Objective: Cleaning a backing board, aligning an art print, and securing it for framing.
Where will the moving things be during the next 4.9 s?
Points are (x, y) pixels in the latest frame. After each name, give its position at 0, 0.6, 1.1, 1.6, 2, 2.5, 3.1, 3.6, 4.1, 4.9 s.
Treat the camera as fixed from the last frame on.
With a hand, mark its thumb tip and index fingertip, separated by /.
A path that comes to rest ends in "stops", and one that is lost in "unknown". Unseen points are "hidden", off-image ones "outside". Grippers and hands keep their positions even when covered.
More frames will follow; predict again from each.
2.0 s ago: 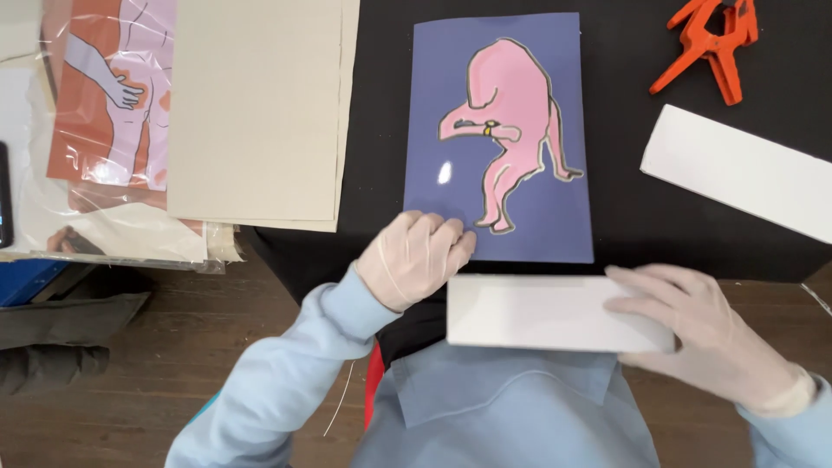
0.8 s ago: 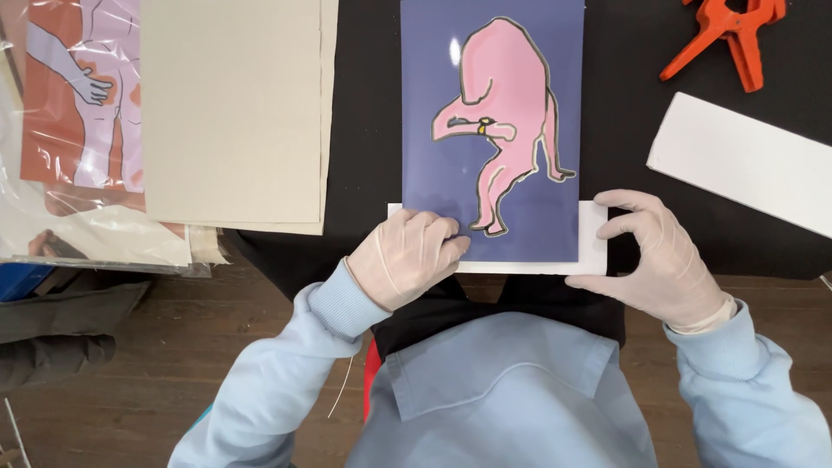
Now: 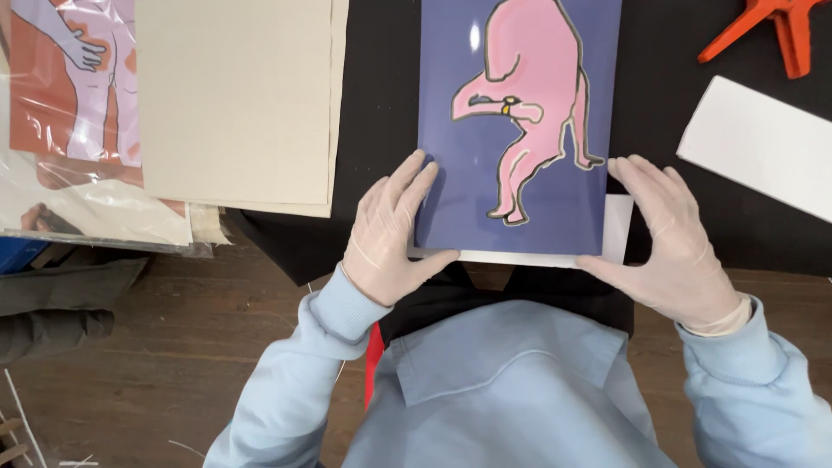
left hand: (450, 260)/(430, 168) (442, 276)/(441, 183) (435, 272)/(436, 177) (430, 270)/(400, 166) (427, 264)/(404, 166) (425, 264)/(409, 166) (426, 266)/(421, 175) (435, 267)/(450, 214) stops
right hand: (583, 268)/(615, 167) (582, 279)/(611, 179) (584, 271)/(613, 180) (588, 275)/(611, 177) (590, 268)/(612, 173) (597, 264)/(615, 171) (595, 269)/(609, 185) (588, 268)/(576, 238) stops

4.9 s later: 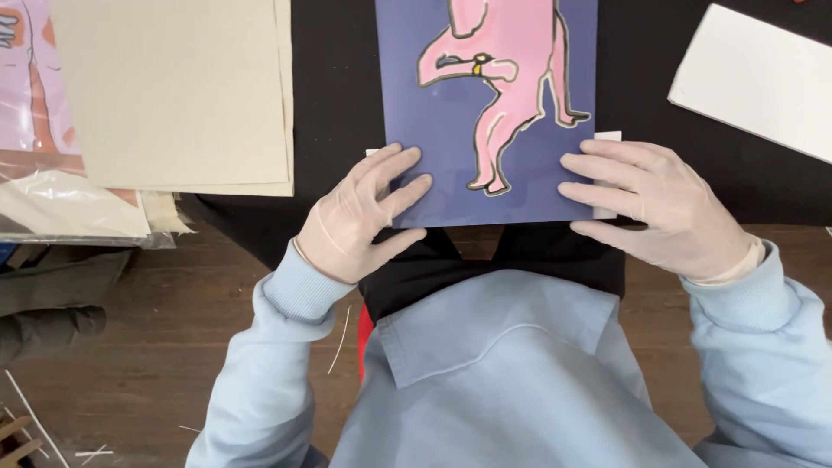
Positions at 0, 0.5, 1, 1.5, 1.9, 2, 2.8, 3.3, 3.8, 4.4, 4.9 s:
purple art print with pink figure: (490, 74) (490, 74) (487, 73) (490, 75) (493, 71) (493, 72) (486, 121) (487, 108) (486, 82) (492, 87) (491, 90)
white rectangular board strip: (607, 175) (610, 175) (611, 176) (611, 178) (611, 176) (611, 176) (608, 166) (608, 168) (606, 170) (600, 213) (600, 213)
left hand: (416, 234)/(428, 178) (411, 232)/(426, 176) (410, 232)/(424, 179) (412, 234)/(427, 179) (410, 232)/(431, 175) (409, 233)/(431, 176) (390, 230)/(425, 183) (409, 229)/(428, 183) (408, 228)/(427, 180) (425, 164)/(440, 133) (431, 152)/(435, 144)
right hand: (580, 225)/(566, 187) (582, 225)/(566, 190) (582, 216)/(567, 186) (583, 220)/(567, 188) (588, 227)/(569, 186) (589, 225)/(571, 188) (584, 222)/(564, 192) (581, 216)/(565, 189) (581, 211)/(565, 186) (568, 182)/(554, 164) (566, 182)/(543, 132)

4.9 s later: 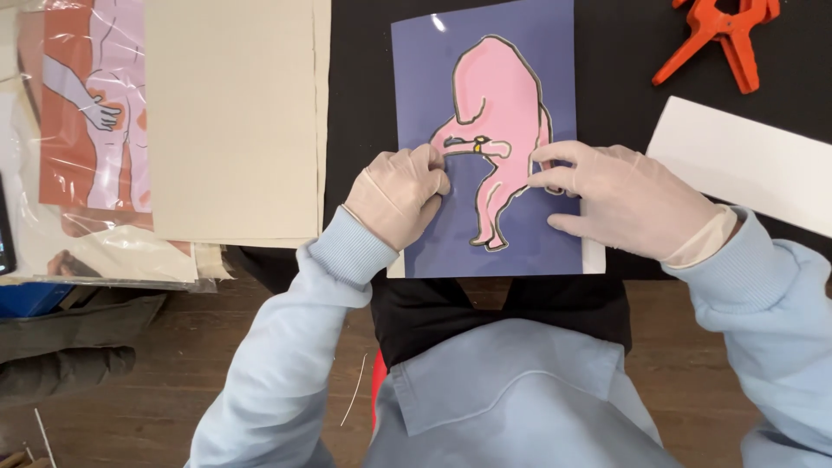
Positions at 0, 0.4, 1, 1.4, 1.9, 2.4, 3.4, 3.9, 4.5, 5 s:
purple art print with pink figure: (486, 146) (488, 143) (482, 143) (487, 141) (494, 140) (505, 145) (502, 147) (502, 137) (499, 160) (493, 196)
white rectangular board strip: (593, 255) (593, 255) (593, 255) (599, 228) (606, 194) (619, 201) (613, 203) (607, 194) (598, 189) (598, 211)
left hand: (436, 197)/(439, 190) (446, 183)/(460, 167) (460, 240)/(455, 165) (464, 245)/(450, 164) (438, 279)/(437, 241) (434, 273)/(438, 245) (433, 282)/(448, 246) (438, 271)/(451, 237) (434, 268)/(448, 237) (416, 268)/(439, 233)
right hand: (555, 223)/(532, 180) (565, 217)/(546, 190) (553, 231)/(531, 215) (540, 258)/(532, 226) (547, 260)/(538, 231) (574, 263)/(553, 233) (558, 270)/(547, 239) (579, 272)/(556, 235) (585, 266)/(555, 235) (570, 257)/(561, 239)

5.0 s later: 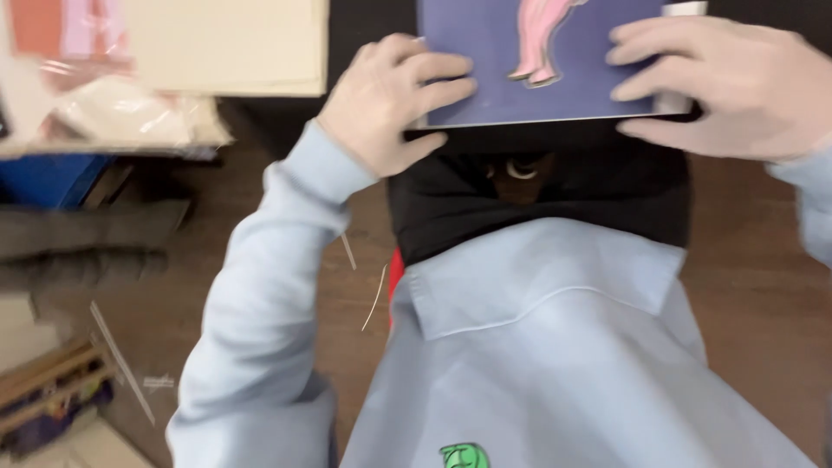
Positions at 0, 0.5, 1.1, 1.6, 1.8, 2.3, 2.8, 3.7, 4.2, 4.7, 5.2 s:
purple art print with pink figure: (538, 32) (546, 18) outside outside outside outside outside outside outside outside outside
white rectangular board strip: (676, 62) (683, 50) hidden hidden hidden hidden hidden hidden (663, 122) stops
left hand: (432, 139)/(463, 88) (435, 133)/(470, 77) (509, 24)/(491, 20) outside outside outside outside outside outside outside outside
right hand: (629, 122)/(623, 93) (639, 116)/(637, 85) (607, 98)/(595, 77) (629, 92)/(594, 75) (620, 101)/(598, 88) (626, 95)/(603, 79) (632, 101)/(611, 83) (631, 98)/(604, 78) (598, 131)/(586, 110) (600, 130)/(589, 108) (592, 126)/(573, 100)

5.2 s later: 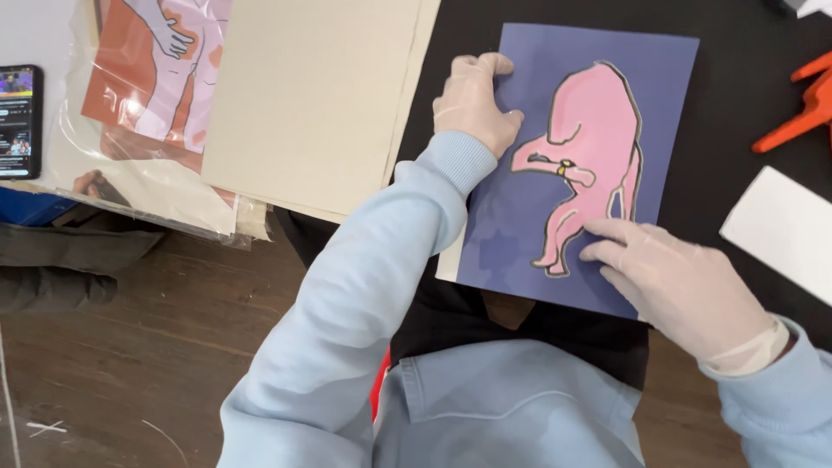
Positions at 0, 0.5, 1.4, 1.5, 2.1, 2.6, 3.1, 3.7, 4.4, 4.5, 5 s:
purple art print with pink figure: (578, 169) (566, 167) (581, 174) (576, 177) (590, 181) (590, 183) (579, 176) (572, 173) (579, 170) (573, 168) (568, 167)
white rectangular board strip: (788, 237) (788, 237) (788, 237) (788, 237) (788, 237) (788, 237) (788, 237) (788, 237) (788, 237) (788, 237) (747, 261)
left hand: (516, 116)/(505, 65) (531, 252)/(566, 201) (537, 261)/(571, 211) (540, 263)/(569, 216) (569, 231)/(574, 219) (557, 243)/(569, 223) (540, 263)/(578, 209) (534, 257)/(573, 206) (565, 207)/(556, 186) (562, 209)/(555, 188) (561, 204)/(553, 180)
right hand: (605, 276)/(591, 252) (602, 266)/(590, 249) (519, 324)/(515, 301) (495, 312)/(495, 292) (496, 303)/(494, 297) (495, 300)/(496, 300) (511, 302)/(504, 293) (618, 315)/(619, 306) (630, 319)/(637, 307) (697, 313)/(703, 281) unknown

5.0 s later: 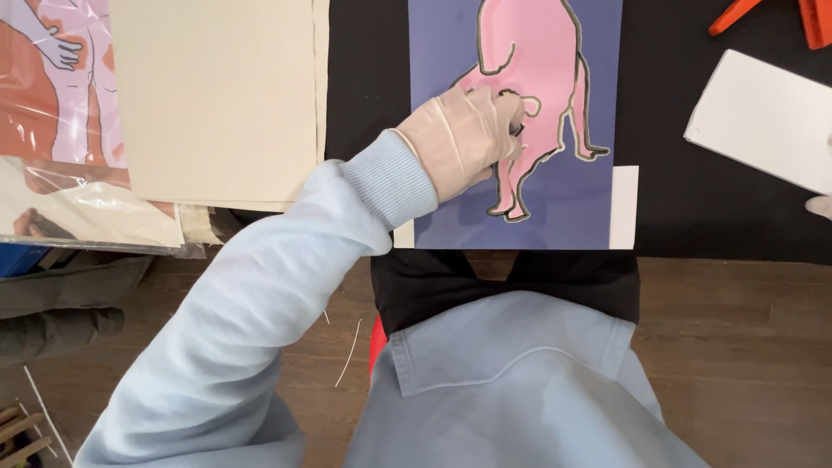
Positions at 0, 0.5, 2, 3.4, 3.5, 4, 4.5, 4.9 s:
purple art print with pink figure: (514, 104) (513, 101) (526, 94) stops
white rectangular board strip: (726, 168) (696, 209) (490, 211) (520, 209) (517, 209) (538, 204) (529, 206) (530, 207)
left hand: (512, 147)/(501, 121) (500, 140)/(501, 136) (486, 175)/(505, 126) (487, 167)/(501, 139) (487, 170)/(500, 144) stops

